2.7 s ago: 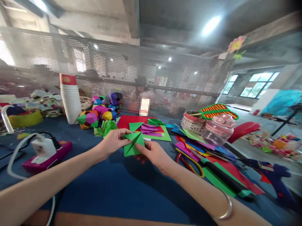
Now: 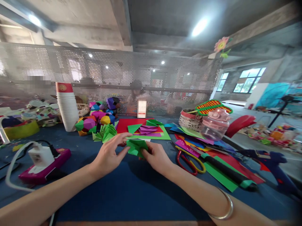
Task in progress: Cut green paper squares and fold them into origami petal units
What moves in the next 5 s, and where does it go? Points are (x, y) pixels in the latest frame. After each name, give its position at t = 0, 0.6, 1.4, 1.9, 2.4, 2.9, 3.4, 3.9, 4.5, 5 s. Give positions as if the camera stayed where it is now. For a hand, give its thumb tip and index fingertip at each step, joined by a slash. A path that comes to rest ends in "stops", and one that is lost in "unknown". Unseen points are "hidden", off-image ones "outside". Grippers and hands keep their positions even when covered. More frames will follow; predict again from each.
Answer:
green origami petal unit: (136, 147) (135, 152) (130, 152) (128, 149) (130, 154) (132, 155) (133, 153) (133, 151) (135, 152) (138, 156)
left hand: (128, 146)/(132, 136) (130, 151)/(132, 151) (134, 153)/(133, 149) unknown
right hand: (143, 152)/(139, 154) (140, 153)/(138, 153) (138, 152)/(134, 148) (134, 155)/(133, 156) (133, 155)/(138, 144) (135, 158)/(139, 159) (136, 156)/(138, 157) (138, 156)/(135, 156) (138, 154)/(136, 156) (138, 155)/(139, 159)

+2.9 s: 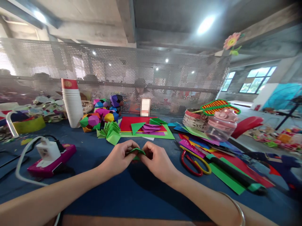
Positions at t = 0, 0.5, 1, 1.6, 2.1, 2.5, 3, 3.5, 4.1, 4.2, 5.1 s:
green origami petal unit: (136, 153) (137, 151) (137, 149) (139, 150) (142, 154) (139, 146) (140, 142) (122, 131) stops
green paper square, diagonally folded: (136, 127) (136, 127) (136, 127) (136, 127) (136, 127) (136, 127) (136, 127) (136, 127) (133, 127) (133, 128) (141, 155)
left hand: (138, 155)/(139, 153) (134, 155)/(138, 153) (133, 151)/(132, 156) (132, 153)/(134, 155) (134, 157)/(135, 159) (131, 148)/(130, 154) (130, 148)/(128, 158) (123, 136)/(118, 139) (135, 151)/(129, 159) (134, 150)/(128, 158) (139, 143)/(136, 152)
right hand: (139, 156)/(143, 157) (140, 155)/(142, 155) (142, 154)/(140, 154) (143, 152)/(141, 154) (143, 153)/(144, 157) (144, 148)/(141, 149) (144, 146)/(142, 146) (146, 148)/(142, 144) (133, 133)/(133, 128) (131, 131)/(131, 126) (142, 146)/(137, 146)

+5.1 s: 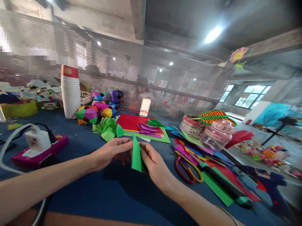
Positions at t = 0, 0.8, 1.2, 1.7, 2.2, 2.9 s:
green paper square, diagonally folded: (138, 157) (133, 161) (138, 163) (135, 174) (137, 179) (135, 169)
left hand: (137, 144)/(133, 152) (136, 149)/(132, 146) (135, 150)/(130, 147) (134, 158)/(136, 150) (122, 186)/(141, 182) (132, 173)/(129, 169)
right hand: (140, 147)/(134, 146) (130, 163)/(133, 145) (143, 156)/(142, 139) (145, 177)/(135, 177) (144, 179)/(139, 181) (138, 170)/(146, 182)

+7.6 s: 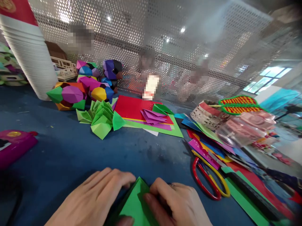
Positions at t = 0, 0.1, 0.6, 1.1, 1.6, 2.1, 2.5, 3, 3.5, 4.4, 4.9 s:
green paper square, diagonally folded: (137, 206) (137, 206) (137, 209) (138, 217) outside outside outside outside outside (155, 194) (157, 193)
right hand: (147, 194)/(153, 202) (146, 195)/(152, 200) (142, 200)/(148, 187) (137, 208)/(147, 207) (140, 210)/(151, 216) (144, 203)/(145, 209) (144, 203)/(147, 214) (148, 203)/(150, 217) (144, 206)/(144, 210) (165, 169)/(168, 182) (168, 169)/(171, 182)

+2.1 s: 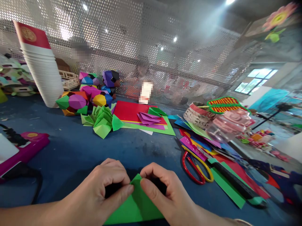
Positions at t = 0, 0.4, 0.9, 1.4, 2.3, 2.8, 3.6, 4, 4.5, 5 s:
green paper square, diagonally folded: (134, 203) (135, 207) (136, 207) (135, 205) (147, 175) (148, 174) (147, 172) (148, 169) (142, 186) (140, 190)
left hand: (129, 183)/(121, 199) (130, 185)/(121, 202) (131, 186)/(123, 203) (129, 184)/(123, 200) (136, 174)/(123, 186) (134, 174)/(125, 186) (131, 174)/(119, 188) (129, 178)/(125, 186) (121, 197)/(113, 223) (133, 218)/(150, 216)
right hand: (138, 181)/(140, 188) (138, 181)/(140, 190) (141, 180)/(143, 191) (138, 182)/(138, 188) (154, 156)/(157, 166) (157, 156)/(159, 165) (156, 154)/(158, 162) (159, 151)/(162, 159) (148, 161)/(151, 170) (139, 171)/(141, 178)

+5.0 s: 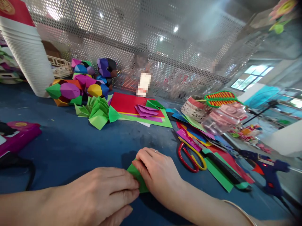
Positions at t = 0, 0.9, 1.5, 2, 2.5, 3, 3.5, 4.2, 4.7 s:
green paper square, diagonally folded: (137, 178) (139, 175) (143, 177) (141, 177) (128, 180) (135, 177) (142, 178) (134, 157) (139, 138)
left hand: (130, 203)/(147, 200) (135, 199)/(143, 205) (127, 195)/(142, 196) (133, 196)/(147, 195) (126, 205)/(132, 206) (123, 195)/(138, 197) (127, 194)/(139, 196) (119, 165)/(124, 171) (145, 148)/(131, 153)
right hand: (136, 161)/(138, 167) (136, 162)/(136, 153) (144, 155)/(143, 161) (141, 162)/(140, 162) (135, 161)/(133, 159) (140, 158)/(139, 151) (159, 156)/(155, 156) (139, 150)/(144, 146) (143, 134)/(149, 133)

